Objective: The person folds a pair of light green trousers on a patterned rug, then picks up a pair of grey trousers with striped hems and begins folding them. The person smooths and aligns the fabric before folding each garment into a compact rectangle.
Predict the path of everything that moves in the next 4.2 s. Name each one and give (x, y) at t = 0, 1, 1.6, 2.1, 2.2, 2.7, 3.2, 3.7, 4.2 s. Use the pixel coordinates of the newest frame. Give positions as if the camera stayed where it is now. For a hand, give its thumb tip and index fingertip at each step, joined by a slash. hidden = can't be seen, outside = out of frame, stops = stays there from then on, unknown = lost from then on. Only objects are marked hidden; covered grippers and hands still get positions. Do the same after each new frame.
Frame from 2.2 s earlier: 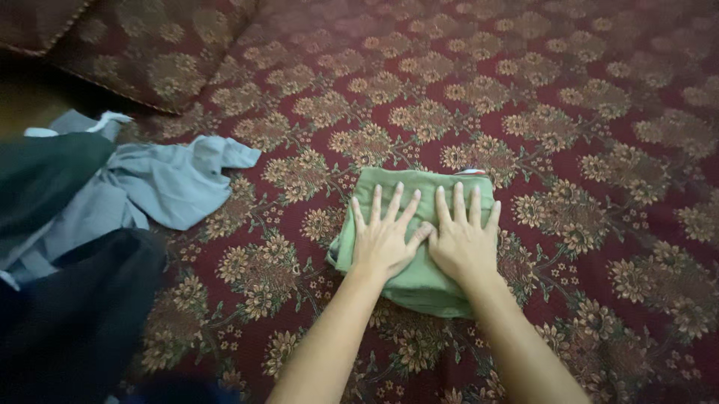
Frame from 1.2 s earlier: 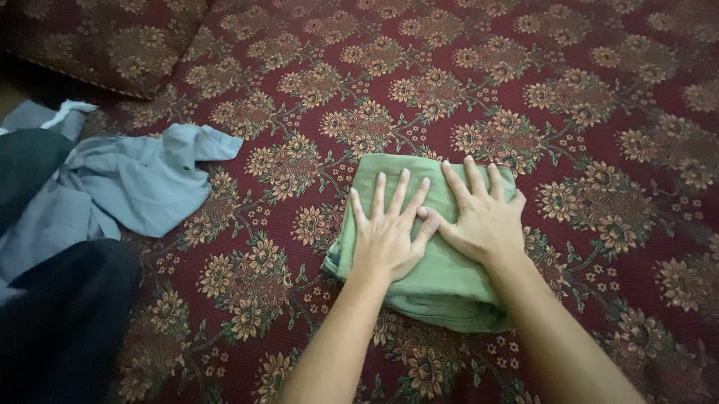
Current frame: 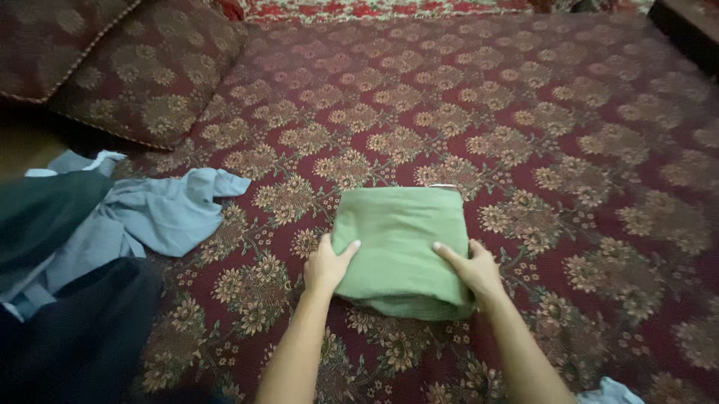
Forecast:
light green trousers: (401, 249) (412, 299) (635, 235) outside outside outside outside outside hidden
left hand: (359, 247)/(328, 234) (358, 287)/(340, 278) (515, 235)/(514, 194) (642, 167)/(645, 192) (667, 175)/(665, 196) (664, 251)/(688, 236) outside/(687, 283) outside outside
right hand: (436, 251)/(458, 249) (469, 294)/(466, 289) outside outside outside outside outside outside unknown

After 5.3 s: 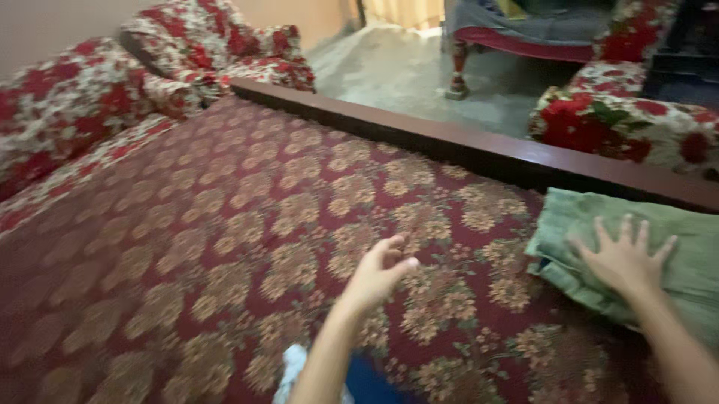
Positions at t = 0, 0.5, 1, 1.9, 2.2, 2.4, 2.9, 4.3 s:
light green trousers: (629, 258) (591, 266) hidden hidden hidden hidden hidden hidden
left hand: (412, 263)/(398, 238) (280, 293)/(270, 271) (91, 401)/(71, 374) outside outside outside unknown
right hand: (571, 240)/(599, 216) (412, 264)/(421, 230) (220, 321)/(217, 280) outside outside outside outside unknown

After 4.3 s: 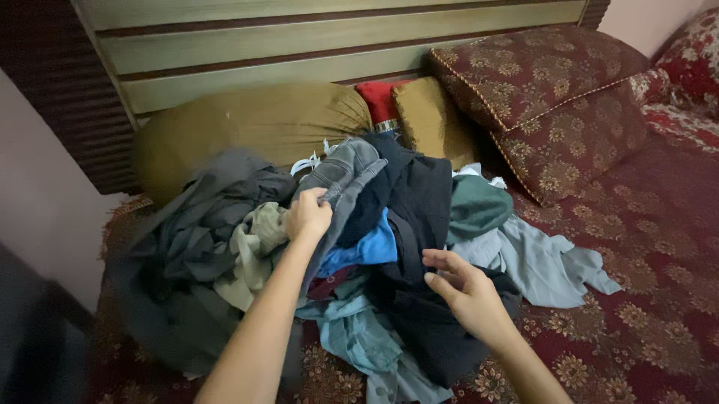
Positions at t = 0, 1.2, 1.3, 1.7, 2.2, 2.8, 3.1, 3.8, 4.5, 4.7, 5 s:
grey trousers with side stripes: (340, 191) (510, 377) (549, 395) outside outside outside outside outside outside outside outside
left hand: (329, 202)/(325, 190) (617, 356)/(566, 345) (680, 378)/(617, 363) outside outside outside outside outside outside outside outside
right hand: (427, 277)/(424, 257) (623, 327)/(605, 330) (681, 349)/(662, 342) outside outside outside outside outside outside outside outside

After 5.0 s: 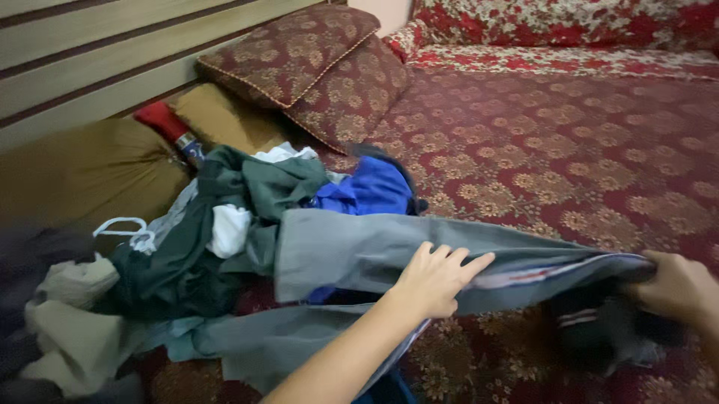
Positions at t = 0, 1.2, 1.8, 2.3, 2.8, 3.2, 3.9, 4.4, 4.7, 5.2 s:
grey trousers with side stripes: (528, 275) (587, 301) (581, 281) (592, 296) (604, 303) (627, 309) (555, 288) stops
bunch of blue, maroon and dark clothes: (343, 200) (343, 200) (343, 200) (372, 224) (357, 208) (311, 190) (172, 228) (169, 251) (164, 242) (280, 202)
left hand: (450, 303)/(489, 256) (512, 333)/(501, 318) (411, 299)/(406, 295) (406, 300)/(412, 296) (380, 263)/(401, 253) (332, 213)/(335, 207) (157, 216)/(153, 215) (149, 246)/(131, 240) (156, 240)/(145, 228) (248, 215)/(241, 209)
right hand: (624, 288)/(636, 275) (678, 272)/(683, 269) (478, 260)/(479, 226) (445, 251)/(434, 237) (487, 232)/(464, 209) (498, 238)/(475, 216) (401, 245)/(387, 229) (365, 248)/(360, 235) (399, 241)/(392, 229) (470, 244)/(467, 235)

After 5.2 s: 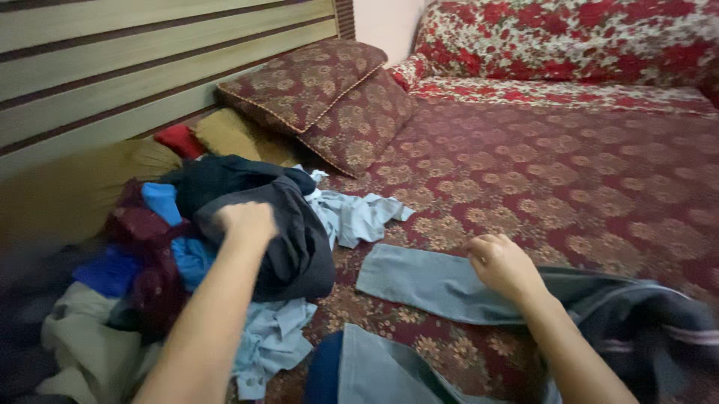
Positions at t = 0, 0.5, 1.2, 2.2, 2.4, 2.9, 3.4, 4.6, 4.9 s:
grey trousers with side stripes: (567, 314) (567, 314) (529, 295) (491, 295) (495, 297) (521, 264) (559, 320) (567, 324) (558, 337)
left hand: (268, 225)/(261, 220) (443, 283)/(434, 265) (513, 298)/(521, 291) (466, 270)/(467, 257) (511, 292)/(499, 256) (513, 257)/(525, 241) (522, 302)/(512, 297) (611, 394)/(631, 387) (532, 391)/(540, 366)
right hand: (470, 255)/(468, 247) (593, 285)/(590, 274) (662, 279)/(692, 270) (620, 306)/(650, 300) (640, 311)/(665, 307) (704, 261)/(705, 232) outside (711, 299)/(709, 311) (703, 293)/(701, 301)

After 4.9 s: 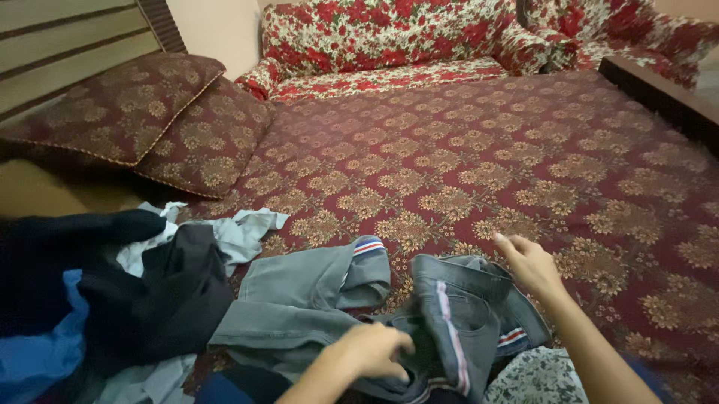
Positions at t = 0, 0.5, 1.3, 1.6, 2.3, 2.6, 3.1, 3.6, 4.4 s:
grey trousers with side stripes: (410, 320) (396, 327) (421, 300) (430, 283) (434, 260) (434, 260) (431, 267) (434, 256) (434, 255)
left hand: (398, 384)/(404, 353) (354, 390)/(375, 319) (338, 298)/(338, 291) (338, 282)/(334, 282) (334, 213)/(334, 197) (350, 273)/(333, 269) (329, 331)/(306, 325) (309, 237)/(311, 245) (330, 291)/(338, 280)
right hand: (496, 238)/(501, 242) (422, 310)/(439, 262) (579, 227)/(578, 229) (616, 208)/(612, 206) (523, 175)/(542, 166) (526, 238)/(534, 232) (528, 286)/(541, 266) (525, 284)/(536, 265) (534, 280)/(571, 256)

